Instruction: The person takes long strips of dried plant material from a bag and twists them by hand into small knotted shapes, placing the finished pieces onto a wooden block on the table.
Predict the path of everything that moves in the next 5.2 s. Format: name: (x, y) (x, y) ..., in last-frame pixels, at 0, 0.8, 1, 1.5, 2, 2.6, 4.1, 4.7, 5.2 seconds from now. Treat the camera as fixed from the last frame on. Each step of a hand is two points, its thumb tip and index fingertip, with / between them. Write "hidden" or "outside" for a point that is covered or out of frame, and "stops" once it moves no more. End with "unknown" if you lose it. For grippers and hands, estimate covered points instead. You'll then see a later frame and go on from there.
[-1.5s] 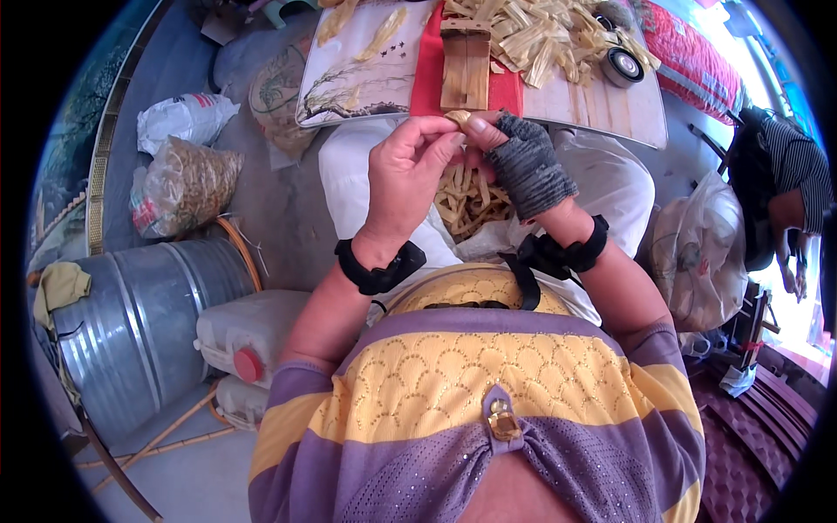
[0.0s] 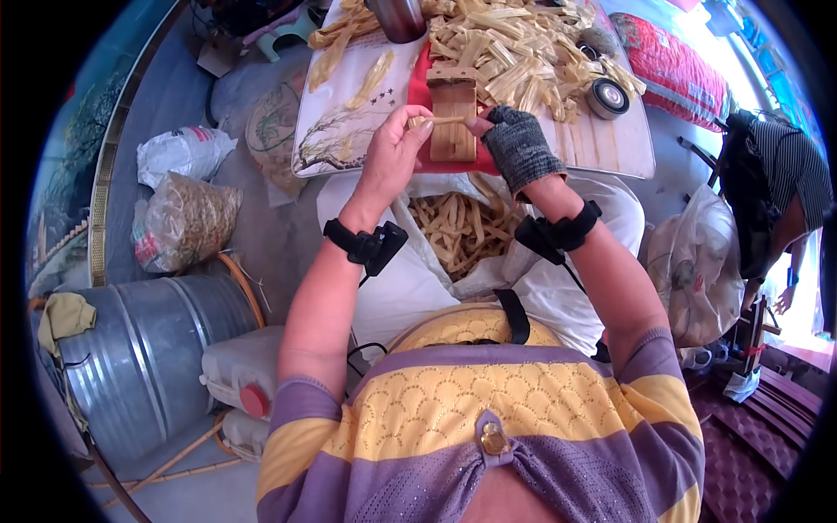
long pale yellow dried strip: (452, 120) (418, 202) (433, 174) (434, 200) (432, 194) (463, 179) (452, 112) (421, 203) (438, 193)
left hand: (430, 124)/(434, 118) (436, 195)/(456, 185) (450, 194)/(466, 177) (424, 189)/(437, 172) (425, 184)/(431, 171) (423, 184)/(424, 212) (431, 117)/(432, 115) (432, 193)/(456, 186) (420, 200)/(433, 177)
right hand: (471, 127)/(474, 127) (426, 220)/(428, 209) (434, 195)/(433, 192) (438, 178)/(437, 214) (439, 201)/(440, 220) (494, 150)/(489, 168) (472, 115)/(476, 119) (433, 218)/(432, 202) (448, 183)/(447, 188)

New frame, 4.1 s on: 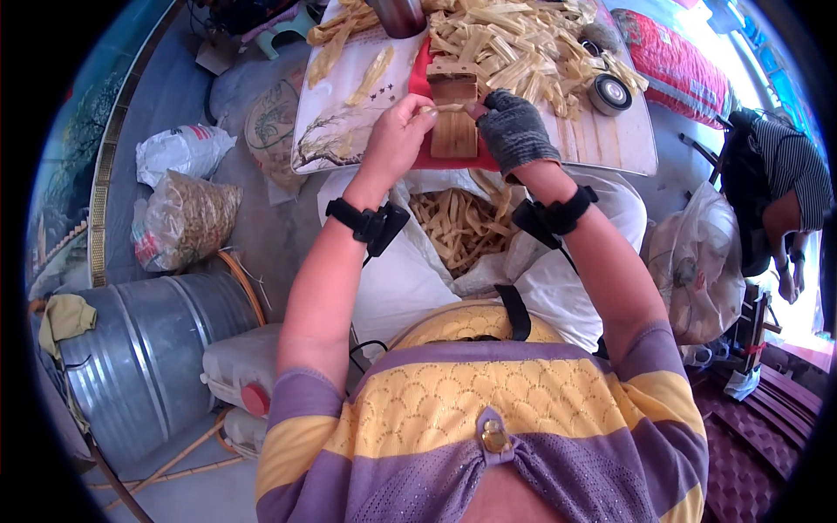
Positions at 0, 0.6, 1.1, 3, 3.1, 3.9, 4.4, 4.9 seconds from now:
long pale yellow dried strip: (454, 109) (423, 200) (440, 190) (442, 181) (437, 179) (460, 117) (423, 172) (452, 164)
left hand: (433, 114)/(433, 112) (434, 190)/(457, 183) (421, 197)/(434, 174) (418, 178)/(427, 163) (414, 176)/(424, 159) (435, 113)/(428, 121) (434, 159)/(462, 177) (429, 167)/(442, 144)
right hand: (473, 112)/(478, 116) (435, 215)/(434, 199) (450, 181)/(449, 185) (446, 196)/(456, 201) (444, 196)/(454, 200) (476, 119)/(485, 119) (436, 194)/(434, 173) (461, 146)/(457, 160)

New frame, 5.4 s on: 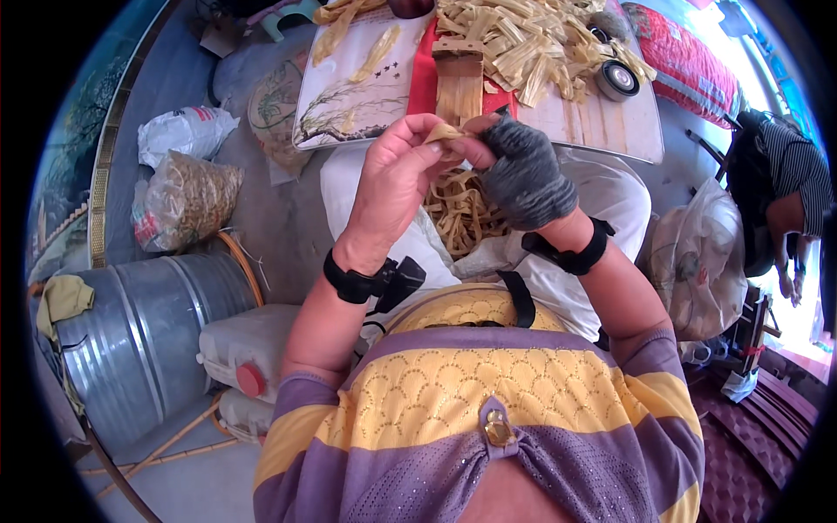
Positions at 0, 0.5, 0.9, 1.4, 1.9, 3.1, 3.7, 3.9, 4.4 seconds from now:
long pale yellow dried strip: (445, 133) (454, 130) (451, 138) (434, 145) (453, 83) (446, 151) (441, 140) (440, 140) (468, 132)
left hand: (439, 140)/(445, 124) (435, 130)/(441, 127) (433, 145)/(432, 108) (422, 132)/(425, 124) (432, 85)/(436, 79) (432, 159)/(440, 145) (437, 147)/(450, 135) (431, 139)/(442, 134) (416, 129)/(417, 125)
right hand: (455, 144)/(464, 135) (471, 121)/(461, 131) (470, 129)/(472, 136) (438, 163)/(447, 161) (468, 92)/(476, 88) (455, 138)/(451, 143) (454, 155)/(454, 152) (453, 146)/(446, 153) (522, 100)/(504, 127)

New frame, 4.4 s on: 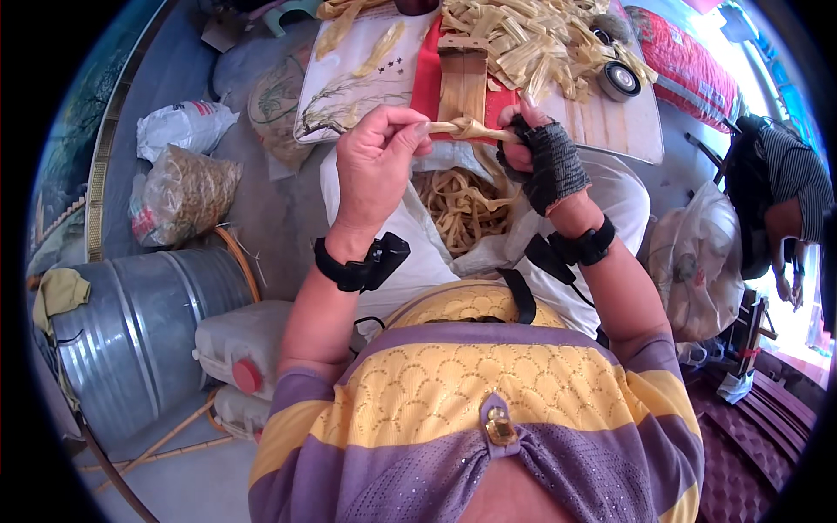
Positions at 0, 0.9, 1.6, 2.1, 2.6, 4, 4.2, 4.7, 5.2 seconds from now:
long pale yellow dried strip: (473, 129) (455, 113) (483, 102) (442, 156) (450, 164) (462, 135) (458, 154) (456, 158) (426, 164)
left hand: (422, 125)/(423, 121) (442, 112)/(446, 111) (435, 127)/(430, 125) (445, 160)/(467, 152) (431, 154)/(442, 129) (466, 165)/(459, 141) (442, 155)/(442, 143) (451, 180)/(452, 125) (415, 152)/(413, 143)
right hand: (528, 100)/(509, 126) (471, 119)/(477, 114) (486, 113)/(492, 110) (445, 190)/(426, 171) (445, 165)/(449, 156) (464, 151)/(476, 145) (480, 132)/(466, 158) (474, 163)/(479, 159) (439, 181)/(446, 176)

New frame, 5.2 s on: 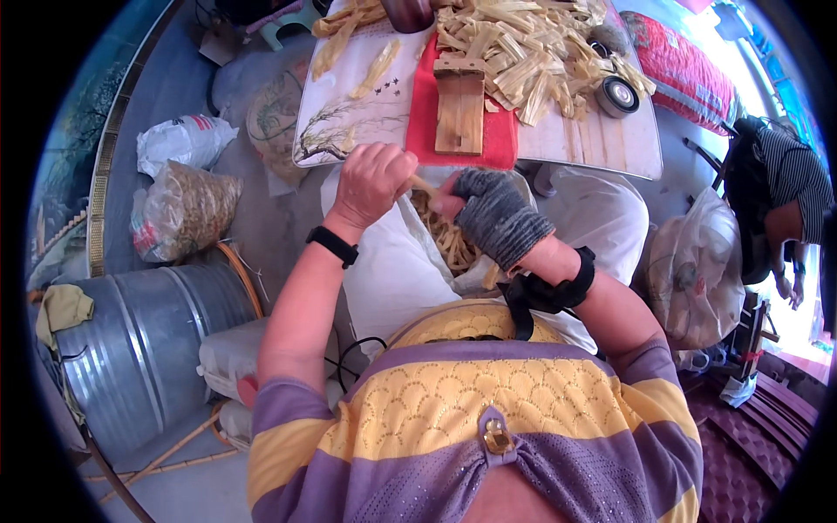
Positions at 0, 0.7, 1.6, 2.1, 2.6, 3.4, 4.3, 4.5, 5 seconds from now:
long pale yellow dried strip: (424, 186) (462, 102) (446, 182) (433, 186) (445, 172) (465, 195) (455, 104) (454, 98) (424, 137)
left hand: (413, 173)/(410, 164) (441, 100)/(442, 101) (467, 203)/(483, 202) (422, 182)/(437, 174) (436, 175)/(442, 167) (445, 207)/(456, 189) (433, 104)/(437, 102) (433, 97)/(436, 98) (452, 172)/(469, 177)
right hand: (437, 204)/(444, 198) (473, 103)/(488, 108) (446, 178)/(447, 171) (438, 208)/(438, 188) (454, 174)/(453, 180) (454, 199)/(461, 208) (472, 116)/(480, 120) (463, 107)/(477, 104) (462, 158)/(455, 140)

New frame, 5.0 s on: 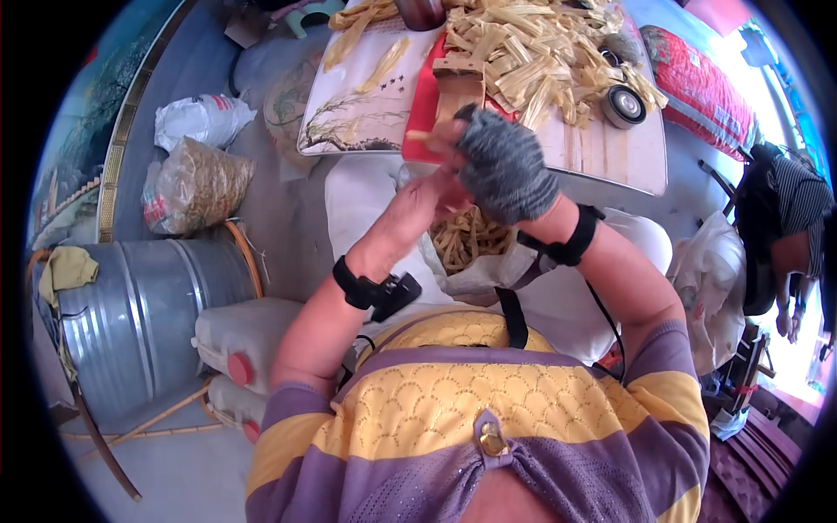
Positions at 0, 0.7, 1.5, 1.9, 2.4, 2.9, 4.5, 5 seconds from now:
long pale yellow dried strip: (418, 136) (423, 180) (425, 168) (431, 165) (436, 147) (434, 173) (451, 172) (441, 159)
left hand: (445, 172)/(462, 178) (433, 167)/(449, 158) (422, 171)/(430, 166) (428, 164)/(439, 162) (431, 161)/(432, 146) (423, 177)/(420, 144) (443, 188)/(452, 174) (438, 155)/(441, 141)
right hand: (452, 159)/(446, 141) (436, 200)/(428, 187) (435, 185)/(445, 169) (443, 167)/(448, 158) (449, 152)/(451, 163) (450, 158)/(455, 163) (448, 172)/(455, 155) (443, 173)/(453, 164)

